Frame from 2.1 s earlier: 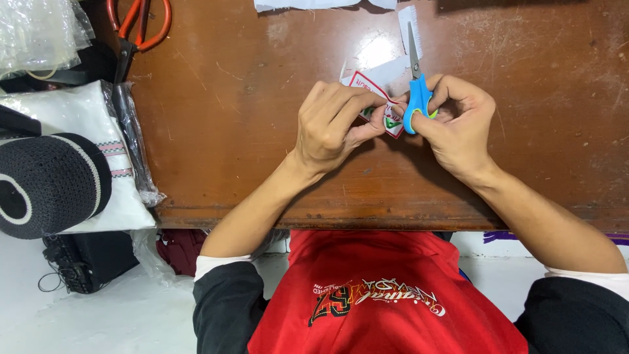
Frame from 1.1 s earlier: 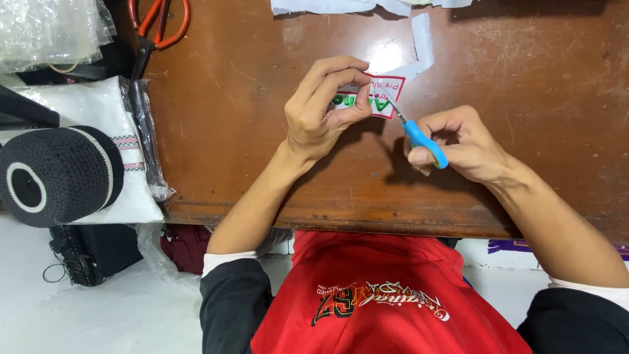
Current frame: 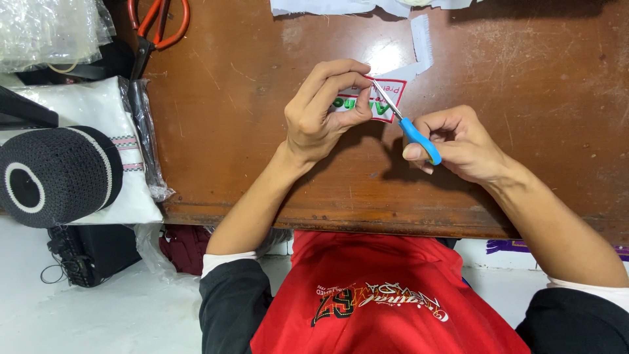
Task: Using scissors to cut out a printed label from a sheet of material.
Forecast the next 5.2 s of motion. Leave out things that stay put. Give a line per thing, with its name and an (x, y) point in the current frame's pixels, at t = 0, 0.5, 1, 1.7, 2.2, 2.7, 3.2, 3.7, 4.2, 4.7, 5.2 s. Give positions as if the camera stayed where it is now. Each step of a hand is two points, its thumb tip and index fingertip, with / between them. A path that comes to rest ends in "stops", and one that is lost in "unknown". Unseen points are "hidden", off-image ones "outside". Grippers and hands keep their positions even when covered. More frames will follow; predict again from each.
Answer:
small blue-handled scissors: (405, 122) (408, 122) (408, 121) (408, 120) (407, 119) (441, 95) (455, 71) (452, 72) (454, 69) (454, 70) (451, 75)
red-bordered white Alpha label: (368, 100) (367, 93) (372, 91) (374, 91) (374, 91) (383, 90) (405, 96) (402, 98) (407, 106) (416, 91) (417, 102)
left hand: (370, 85)/(366, 82) (366, 79)/(366, 74) (367, 80)/(369, 74) (368, 82)/(370, 75) (370, 81)/(369, 76) (371, 83)/(373, 76) (360, 76)/(364, 67) (356, 65)/(371, 51) (399, 110)/(400, 98) (395, 106)/(392, 86) (395, 107)/(391, 99)
right hand: (406, 154)/(429, 161) (414, 154)/(425, 164) (421, 146)/(425, 167) (421, 143)/(425, 166) (416, 148)/(424, 166) (417, 125)/(437, 135) (424, 99)/(462, 118) (423, 101)/(462, 117) (428, 98)/(463, 113) (428, 98)/(454, 113) (423, 102)/(460, 119)

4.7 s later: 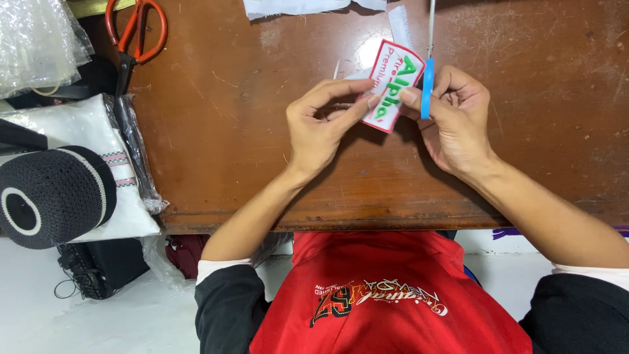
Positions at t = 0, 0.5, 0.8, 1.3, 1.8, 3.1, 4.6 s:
small blue-handled scissors: (429, 62) (429, 67) (427, 70) (429, 67) (404, 90) (397, 93) (396, 93)
red-bordered white Alpha label: (393, 87) (395, 97) (394, 99) (385, 93) (364, 83) (357, 89) (356, 91)
left hand: (372, 103)/(367, 83) (373, 104)/(368, 96) (374, 107)/(360, 103) (359, 98)/(358, 84) (351, 96)/(348, 71) (344, 96)/(347, 73) (342, 97)/(346, 74)
right hand: (407, 92)/(433, 106) (402, 96)/(441, 111) (401, 100)/(440, 113) (402, 101)/(430, 97) (422, 101)/(438, 91) (408, 103)/(434, 92) (411, 97)/(436, 96)

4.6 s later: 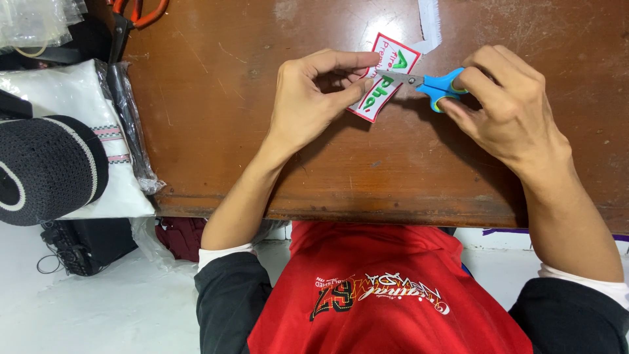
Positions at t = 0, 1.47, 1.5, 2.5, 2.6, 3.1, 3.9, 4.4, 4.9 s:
small blue-handled scissors: (422, 84) (444, 66) (446, 64) (477, 50) (480, 49) (475, 48) (449, 64) (443, 67) (436, 68)
red-bordered white Alpha label: (384, 78) (400, 68) (401, 68) (413, 80) (415, 79) (422, 67) (425, 112) stops
left hand: (368, 83)/(376, 58) (392, 90)/(387, 54) (395, 91)/(391, 58) (397, 106)/(398, 83) (397, 104)/(400, 80) (387, 88)/(388, 59) (407, 95)/(410, 78) (404, 101)/(405, 88) (404, 96)/(399, 87)
right hand: (436, 88)/(465, 89) (424, 98)/(466, 97) (426, 95)/(468, 97) (442, 77)/(493, 82) (444, 75)/(495, 81) (441, 78)/(491, 81) (428, 99)/(471, 101) (424, 101)/(467, 100) (427, 102)/(462, 101)

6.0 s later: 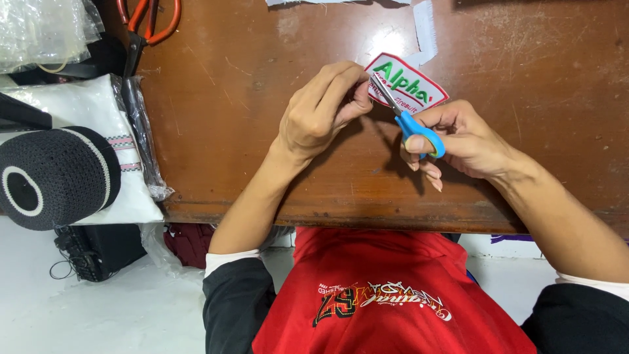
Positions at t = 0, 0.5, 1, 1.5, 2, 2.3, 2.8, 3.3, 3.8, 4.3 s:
small blue-handled scissors: (403, 118) (404, 117) (404, 119) (403, 120) (400, 119) (400, 121) (401, 122) (401, 121) (426, 117) (445, 75)
red-bordered white Alpha label: (403, 88) (405, 88) (410, 81) (412, 79) (411, 76) (410, 79) (412, 78) (411, 77) (414, 72) (428, 68)
left hand: (366, 80)/(362, 76) (367, 79)/(363, 76) (362, 79)/(360, 77) (359, 81)/(361, 79) (359, 81)/(357, 79) (359, 82)/(357, 80) (359, 82)/(359, 82) (360, 83)/(357, 84) (361, 85)/(360, 83) (391, 105)/(390, 96)
right hand: (408, 147)/(414, 159) (410, 143)/(416, 159) (414, 150)/(412, 156) (413, 152)/(412, 156) (409, 153)/(418, 156) (407, 156)/(419, 157) (407, 156)/(417, 157) (404, 156)/(426, 158) (424, 157)/(450, 159) (418, 103)/(451, 114)

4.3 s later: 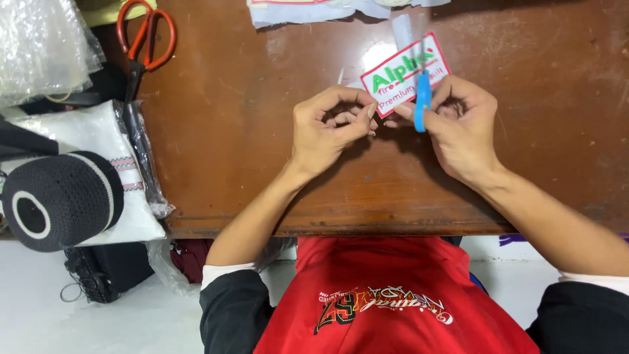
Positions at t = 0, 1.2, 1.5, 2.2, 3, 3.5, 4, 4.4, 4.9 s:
small blue-handled scissors: (423, 82) (414, 87) (416, 88) (387, 129) (388, 125) (388, 125) (389, 124) (441, 81) (480, 45)
red-bordered white Alpha label: (405, 76) (411, 76) (395, 81) (337, 39) (335, 40) (335, 41) (335, 41) (351, 47) (425, 61)
left hand: (373, 112)/(371, 104) (375, 109)/(381, 108) (381, 119)/(382, 107) (347, 92)/(344, 86) (348, 92)/(345, 85) (348, 93)/(345, 86) (348, 92)/(344, 85) (356, 101)/(352, 94) (367, 106)/(373, 100)
right hand: (400, 110)/(432, 118) (418, 113)/(439, 118) (417, 116)/(443, 121) (394, 159)/(403, 167) (395, 156)/(403, 164) (395, 156)/(406, 164) (394, 156)/(399, 163) (416, 111)/(442, 129) (442, 72)/(476, 94)

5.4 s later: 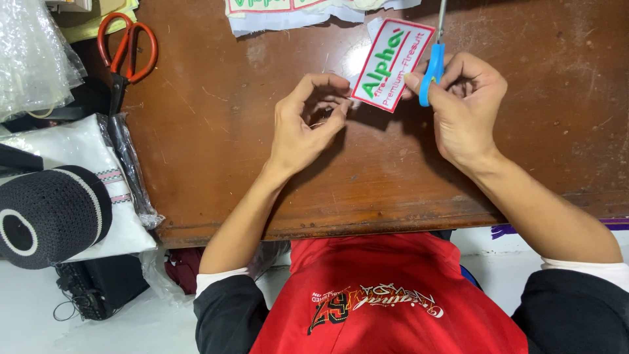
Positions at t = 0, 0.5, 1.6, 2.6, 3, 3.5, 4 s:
small blue-handled scissors: (437, 49) (412, 76) (364, 129) (364, 128) (365, 127) (364, 125) (410, 75)
red-bordered white Alpha label: (391, 65) (348, 69) (337, 73) (337, 69) (335, 68) (334, 62) (377, 94)
left hand: (348, 107)/(345, 87) (332, 100)/(327, 84) (317, 99)/(317, 82) (316, 99)/(315, 80) (317, 99)/(315, 81) (317, 98)/(314, 75) (361, 120)/(361, 105)
right hand: (408, 77)/(441, 96) (397, 112)/(401, 121) (373, 160)/(381, 164) (374, 156)/(381, 165) (374, 156)/(378, 159) (369, 158)/(377, 156) (385, 105)/(427, 112)

